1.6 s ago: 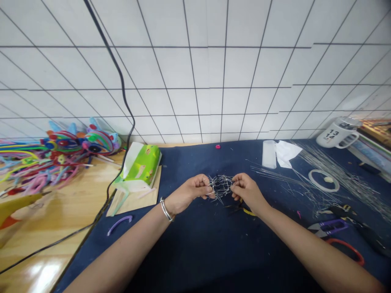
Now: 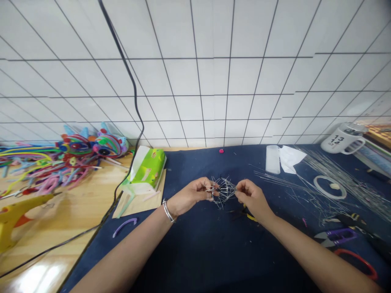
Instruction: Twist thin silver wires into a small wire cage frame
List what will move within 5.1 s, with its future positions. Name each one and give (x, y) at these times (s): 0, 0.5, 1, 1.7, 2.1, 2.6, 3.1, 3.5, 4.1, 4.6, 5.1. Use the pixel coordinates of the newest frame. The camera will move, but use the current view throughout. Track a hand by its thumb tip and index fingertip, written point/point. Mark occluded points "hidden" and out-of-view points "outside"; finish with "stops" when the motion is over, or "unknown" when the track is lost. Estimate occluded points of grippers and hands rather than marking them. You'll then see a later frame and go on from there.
left hand: (212, 197)/(210, 191) (213, 198)/(211, 191) (210, 197)/(211, 189) (204, 189)/(206, 189) (204, 185)/(206, 184) (206, 191)/(206, 185) (211, 189)/(208, 188) (208, 189)/(209, 190) (202, 188)/(204, 190) (200, 187)/(203, 189) (201, 191)/(202, 193)

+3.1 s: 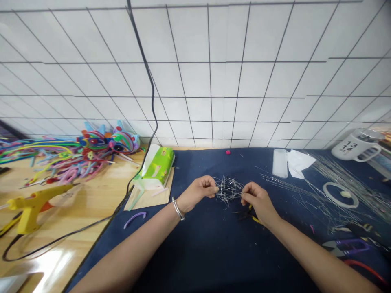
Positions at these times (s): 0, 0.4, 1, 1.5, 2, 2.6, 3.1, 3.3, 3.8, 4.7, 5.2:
small silver wire cage frame: (229, 190) (227, 190) (226, 189) (226, 189) (225, 191) (222, 195) (222, 187) (225, 192) stops
left hand: (218, 189)/(216, 188) (216, 188)/(216, 190) (209, 187)/(211, 189) (208, 186)/(210, 189) (209, 190)/(210, 192) (215, 186)/(213, 187) (212, 182)/(212, 183) (218, 187)/(217, 189) (213, 189)/(215, 186) (221, 196)/(224, 188) (213, 192)/(214, 190)
right hand: (244, 195)/(245, 195) (244, 196)/(244, 195) (243, 196)/(244, 195) (242, 198)/(243, 197) (242, 198)/(243, 197) (242, 198)/(242, 198) (243, 193)/(241, 188) (238, 197)/(236, 184) (241, 196)/(240, 194) stops

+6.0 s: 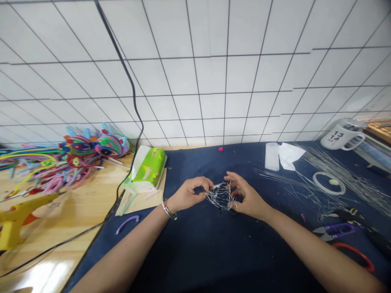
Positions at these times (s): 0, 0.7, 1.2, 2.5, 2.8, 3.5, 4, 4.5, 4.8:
small silver wire cage frame: (221, 195) (220, 189) (221, 195) (223, 194) (223, 195) (221, 192) (220, 186) (220, 187) (222, 188)
left hand: (208, 193)/(208, 192) (207, 190)/(205, 189) (208, 191)/(205, 190) (212, 190)/(209, 190) (213, 191)/(208, 189) (209, 185)/(209, 183) (210, 186)/(209, 181) (211, 186)/(210, 184) (212, 187)/(212, 187)
right hand: (231, 204)/(229, 174) (236, 193)/(236, 192) (238, 202)/(224, 194) (231, 196)/(227, 192) (233, 197)/(235, 198) (236, 190)/(236, 191) (237, 192)/(234, 178) (237, 188)/(233, 185) (237, 189)/(231, 183)

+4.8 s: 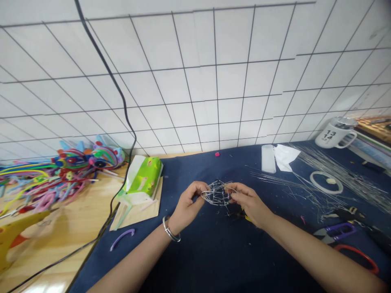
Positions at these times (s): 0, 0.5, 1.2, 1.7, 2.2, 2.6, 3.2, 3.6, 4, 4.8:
small silver wire cage frame: (218, 195) (220, 196) (223, 202) (221, 196) (221, 197) (223, 198) (223, 200) (224, 202) (221, 202) (221, 206)
left hand: (207, 195)/(207, 194) (208, 200)/(210, 200) (211, 202)/(211, 202) (208, 199)/(207, 198) (208, 200)/(208, 200) (209, 202)/(209, 200) (210, 202)/(210, 201) (210, 202)/(210, 201) (205, 200)/(205, 198) (207, 204)/(209, 204)
right hand: (233, 195)/(226, 189) (235, 200)/(226, 189) (236, 202)/(236, 198) (236, 198)/(235, 195) (238, 197)/(234, 194) (237, 190)/(232, 192) (236, 188)/(228, 194) (236, 190)/(234, 197) (236, 193)/(235, 193) (233, 204)/(230, 208)

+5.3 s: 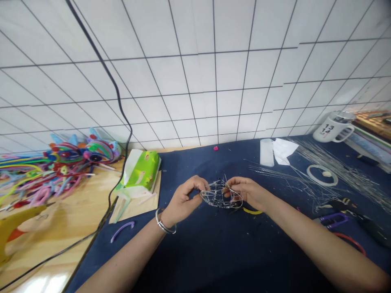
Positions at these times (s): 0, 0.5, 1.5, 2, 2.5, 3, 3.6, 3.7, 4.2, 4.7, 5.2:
small silver wire cage frame: (221, 195) (218, 194) (217, 188) (218, 190) (217, 188) (217, 189) (217, 192) (216, 191) (216, 187) (220, 193) (222, 195)
left hand: (206, 195)/(205, 194) (205, 192)/(204, 191) (206, 188)/(204, 186) (207, 189)/(205, 187) (202, 190)/(206, 191) (206, 193)/(206, 190) (205, 197)/(207, 196) (205, 196)/(205, 196) (203, 193)/(207, 196) (210, 206)/(213, 207) (215, 216)/(217, 215)
right hand: (232, 188)/(228, 187) (234, 182)/(225, 183) (232, 190)/(227, 183) (230, 191)/(229, 189) (232, 190)/(231, 187) (229, 191)/(229, 188) (228, 192)/(228, 190) (229, 191)/(229, 190) (231, 192)/(230, 193) (234, 192)/(235, 196) (234, 195)/(238, 197)

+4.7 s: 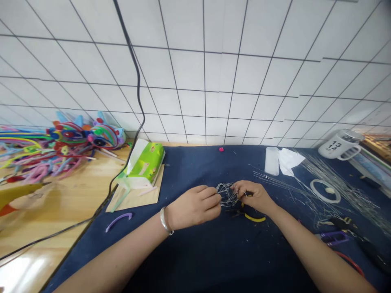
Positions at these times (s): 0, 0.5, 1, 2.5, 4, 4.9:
small silver wire cage frame: (227, 196) (229, 199) (227, 196) (235, 214) (228, 197) (230, 201)
left hand: (217, 208)/(219, 209) (221, 220)/(223, 219) (212, 202)/(216, 205) (219, 209)/(220, 214) (213, 202)/(216, 203) (215, 203)/(231, 192)
right hand: (240, 197)/(241, 201) (241, 201)/(244, 202) (245, 193)/(243, 189) (253, 216)/(247, 211) (243, 187)/(237, 186) (232, 199)/(227, 197)

